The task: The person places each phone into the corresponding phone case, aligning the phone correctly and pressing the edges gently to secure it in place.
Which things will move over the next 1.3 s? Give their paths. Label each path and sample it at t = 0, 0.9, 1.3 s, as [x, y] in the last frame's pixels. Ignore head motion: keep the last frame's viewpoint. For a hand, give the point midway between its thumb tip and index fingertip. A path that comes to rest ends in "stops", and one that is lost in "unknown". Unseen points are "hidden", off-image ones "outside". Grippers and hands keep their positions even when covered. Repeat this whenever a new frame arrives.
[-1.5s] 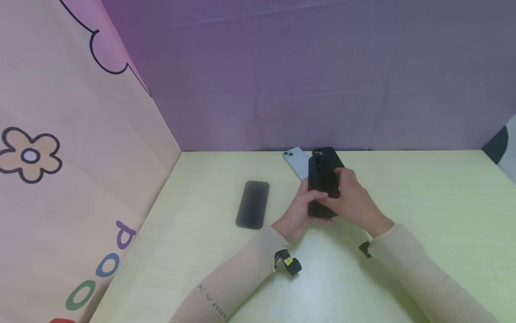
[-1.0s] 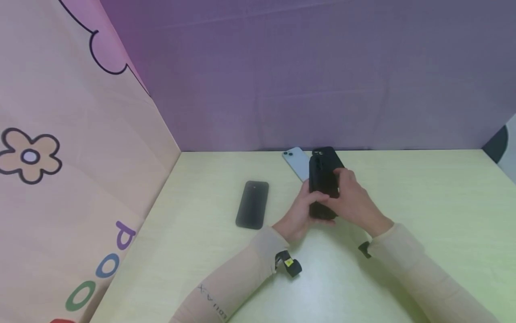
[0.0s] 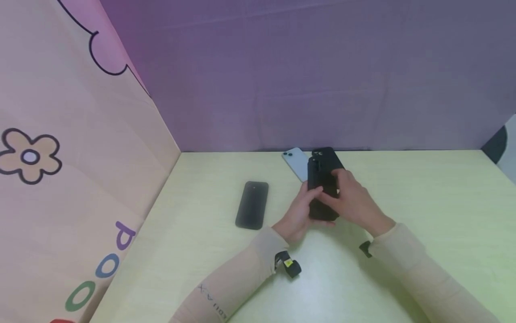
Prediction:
right hand: [327, 182] [330, 178] [333, 172]

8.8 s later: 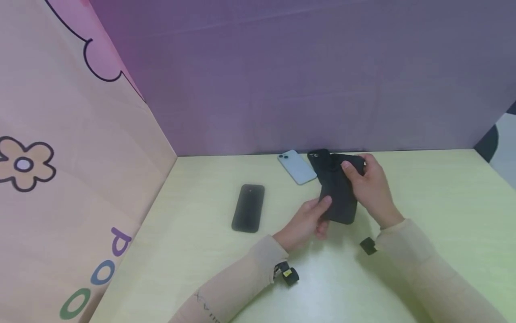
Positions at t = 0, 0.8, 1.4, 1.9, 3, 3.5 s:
black phone case: [341, 188] [332, 184] [332, 184] [334, 183] [336, 180] [330, 188]
right hand: [348, 161] [335, 174] [335, 175] [336, 172] [339, 170] [330, 178]

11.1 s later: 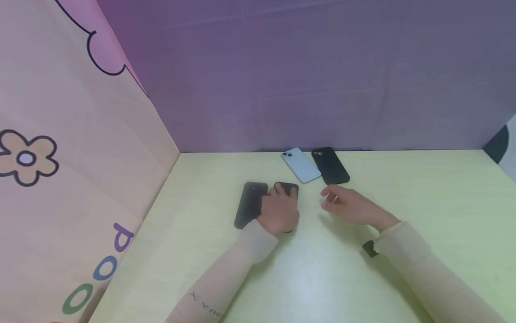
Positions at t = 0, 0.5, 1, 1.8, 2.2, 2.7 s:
black phone case: [331, 166] [331, 166] [331, 166] [333, 174] stops
right hand: [323, 200] [331, 190] [336, 188] [336, 192] stops

